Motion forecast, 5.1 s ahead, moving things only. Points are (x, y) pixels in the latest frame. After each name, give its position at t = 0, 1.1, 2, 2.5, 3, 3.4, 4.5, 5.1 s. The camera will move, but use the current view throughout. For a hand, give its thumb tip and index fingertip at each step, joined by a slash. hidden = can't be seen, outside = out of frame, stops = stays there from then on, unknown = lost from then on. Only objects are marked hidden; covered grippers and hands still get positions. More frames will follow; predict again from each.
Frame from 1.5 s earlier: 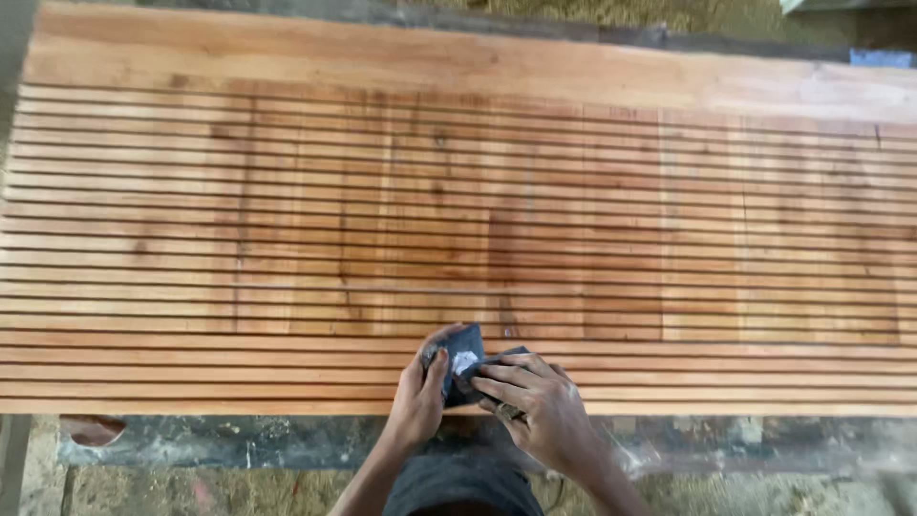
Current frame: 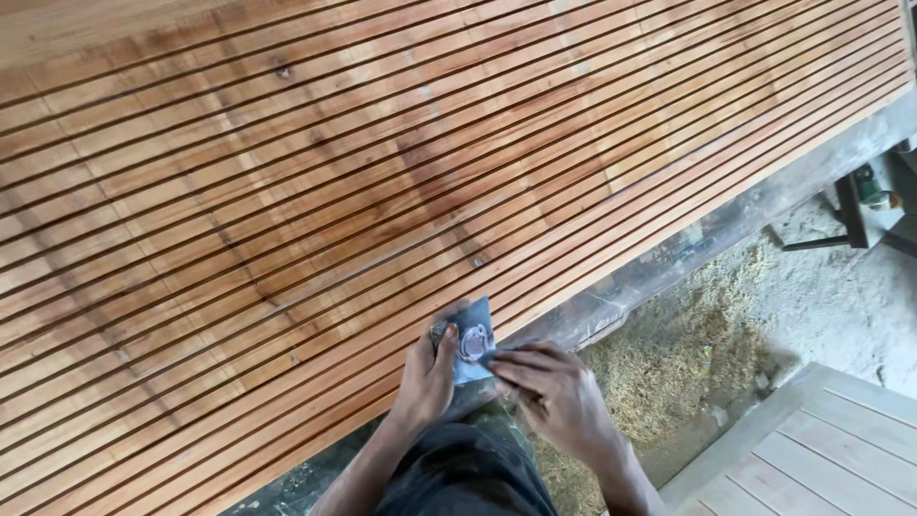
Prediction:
wide metal scraper with putty blob: (467, 340) (510, 323) (528, 301) (531, 293) (539, 298) (536, 292) (579, 324) (589, 338)
small dark metal scraper: (507, 365) (550, 343) (570, 319) (573, 313) (576, 302) (577, 322) (675, 329) (682, 341)
left hand: (454, 328)/(468, 311) (497, 307)/(509, 287) (507, 296)/(517, 271) (513, 290)/(524, 265) (522, 285)/(535, 264) (518, 279)/(530, 257) (547, 315)/(563, 278) (570, 313)/(592, 286)
right hand: (500, 375)/(492, 363) (541, 361)/(535, 344) (566, 348)/(555, 333) (567, 332)/(558, 317) (573, 317)/(568, 300) (570, 330)/(563, 317) (664, 381)/(663, 355) (704, 328)/(704, 310)

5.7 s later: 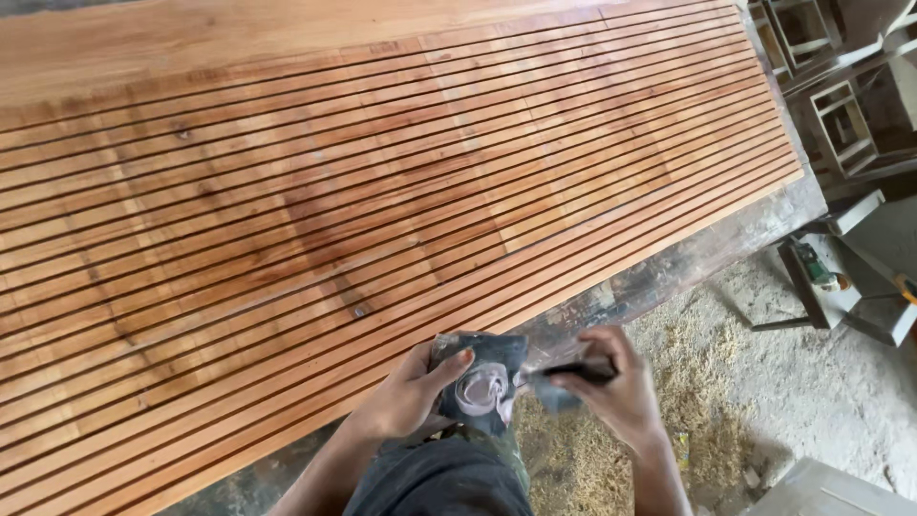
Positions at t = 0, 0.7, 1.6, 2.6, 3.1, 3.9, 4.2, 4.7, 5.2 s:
wide metal scraper with putty blob: (477, 378) (473, 337) (432, 350) (399, 360) (427, 383) (352, 356) (333, 349) (299, 369) (307, 363)
small dark metal scraper: (562, 381) (487, 377) (511, 356) (470, 358) (488, 383) (536, 385) (551, 386) (481, 356) (474, 351)
left hand: (463, 348)/(473, 355) (483, 344)/(474, 347) (410, 338)/(431, 334) (375, 356)/(394, 350) (415, 361)/(421, 358) unknown
right hand: (559, 372)/(574, 338) (495, 408)/(473, 386) (513, 373)/(496, 350) (464, 396)/(455, 364) (499, 411)/(467, 403) (509, 455)/(481, 439) (573, 414)/(556, 386) (485, 381)/(470, 353) (476, 383)/(461, 352)

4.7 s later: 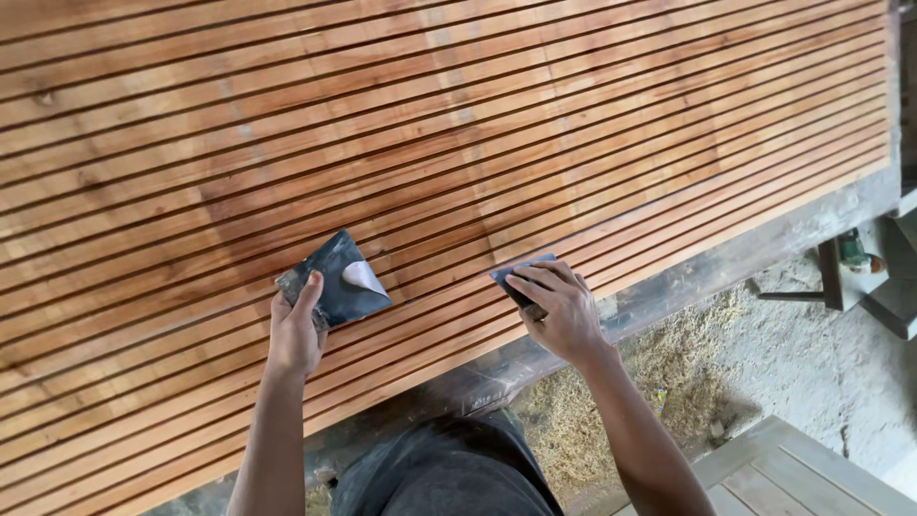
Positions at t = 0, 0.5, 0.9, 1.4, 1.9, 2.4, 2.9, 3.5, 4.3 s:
wide metal scraper with putty blob: (337, 282) (346, 277) (353, 274) (354, 274) (363, 268) (372, 267) (381, 269) (382, 265) (394, 277)
small dark metal scraper: (523, 281) (514, 276) (516, 275) (505, 265) (513, 288) (510, 273) (514, 276) (508, 270) (505, 300)
left hand: (315, 272)/(328, 270) (325, 270)/(342, 265) (331, 265)/(347, 262) (332, 264)/(348, 262) (343, 260)/(360, 269) (355, 256)/(374, 272) (363, 258)/(383, 271) (365, 258)/(383, 266) (371, 268)/(385, 265)
right hand: (524, 307)/(512, 277) (513, 308)/(501, 276) (516, 297)/(502, 273) (532, 263)/(503, 264) (521, 308)/(500, 283) (512, 294)/(498, 272) (519, 297)/(500, 275) (527, 279)/(508, 273) (512, 306)/(496, 282)

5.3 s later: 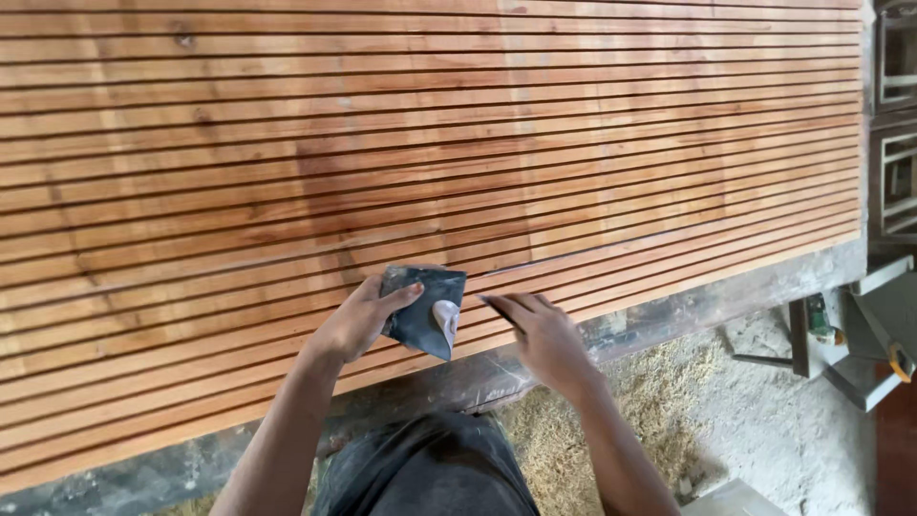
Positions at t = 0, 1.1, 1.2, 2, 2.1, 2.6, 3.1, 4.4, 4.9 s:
wide metal scraper with putty blob: (424, 307) (339, 255) (342, 258) (348, 260) (350, 259) (407, 294) (415, 261) (372, 241) (377, 249)
small dark metal scraper: (503, 310) (497, 278) (498, 282) (513, 279) (525, 280) (501, 305) (498, 327) (494, 271) (542, 269)
left hand: (419, 284)/(415, 281) (326, 254)/(324, 226) (328, 253)/(327, 225) (337, 256)/(337, 228) (336, 256)/(340, 230) (401, 271)/(407, 274) (404, 253)/(409, 249) (363, 240)/(362, 225) (367, 250)/(369, 233)
right hand: (510, 328)/(488, 302) (509, 290)/(489, 268) (510, 295)/(492, 270) (534, 285)/(508, 275) (541, 289)/(519, 274) (511, 318)/(492, 294) (505, 340)/(488, 323) (508, 280)/(491, 266) (543, 277)/(523, 263)

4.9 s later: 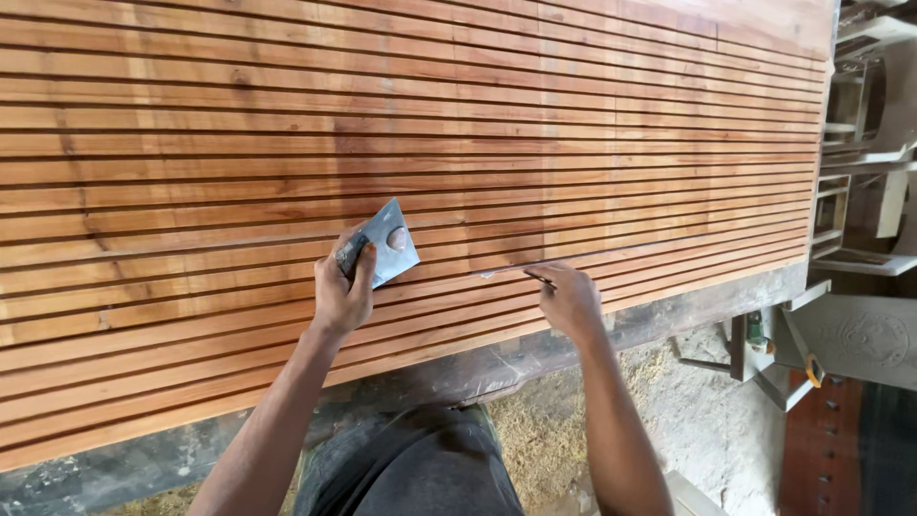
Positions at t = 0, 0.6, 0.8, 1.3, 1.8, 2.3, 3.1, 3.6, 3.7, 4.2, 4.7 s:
wide metal scraper with putty blob: (381, 245) (390, 244) (390, 243) (392, 246) (396, 255) (440, 288) (442, 278) (447, 261) (404, 217) (394, 220) (395, 225)
small dark metal scraper: (540, 277) (499, 281) (487, 281) (499, 283) (493, 285) (521, 299) (495, 293) (505, 330) (520, 309) (494, 297) (514, 297)
left hand: (371, 245)/(373, 227) (377, 248)/(378, 231) (380, 246)/(381, 227) (383, 247)/(387, 228) (387, 251)/(389, 237) (418, 278)/(431, 279) (437, 258)/(439, 259) (440, 242)/(441, 245) (399, 212)/(405, 209) (386, 221)/(386, 205) (385, 221)/(387, 205)
right hand: (540, 285)/(521, 269) (511, 301)/(495, 279) (501, 303)/(487, 275) (501, 307)/(487, 275) (518, 292)/(494, 284) (522, 321)/(513, 294) (505, 303)/(487, 289) (520, 335)/(498, 316) (521, 318)/(511, 298) (515, 298)/(511, 293) (530, 296)/(527, 273)

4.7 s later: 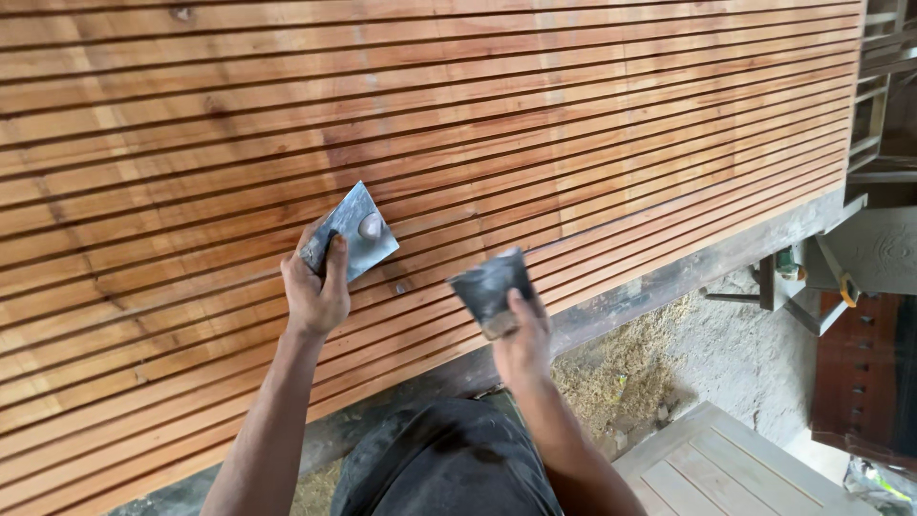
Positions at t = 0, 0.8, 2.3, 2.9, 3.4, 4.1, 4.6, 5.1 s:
wide metal scraper with putty blob: (352, 235) (435, 314) (294, 241) (302, 246) (311, 241) (321, 247) (324, 251) (417, 304)
small dark metal scraper: (496, 291) (518, 332) (483, 276) (481, 260) (472, 273) (495, 267) (468, 285) (481, 330)
left hand: (339, 233)/(342, 215) (425, 298)/(418, 290) (281, 246)/(281, 228) (291, 247)/(292, 229) (301, 246)/(301, 226) (309, 246)/(310, 227) (307, 245)/(326, 246) (393, 298)/(410, 286)
right hand: (512, 289)/(509, 264) (530, 357)/(500, 339) (487, 293)/(468, 270) (513, 257)/(483, 254) (489, 284)/(468, 266) (518, 266)/(488, 259) (485, 287)/(463, 276) (495, 338)/(482, 328)

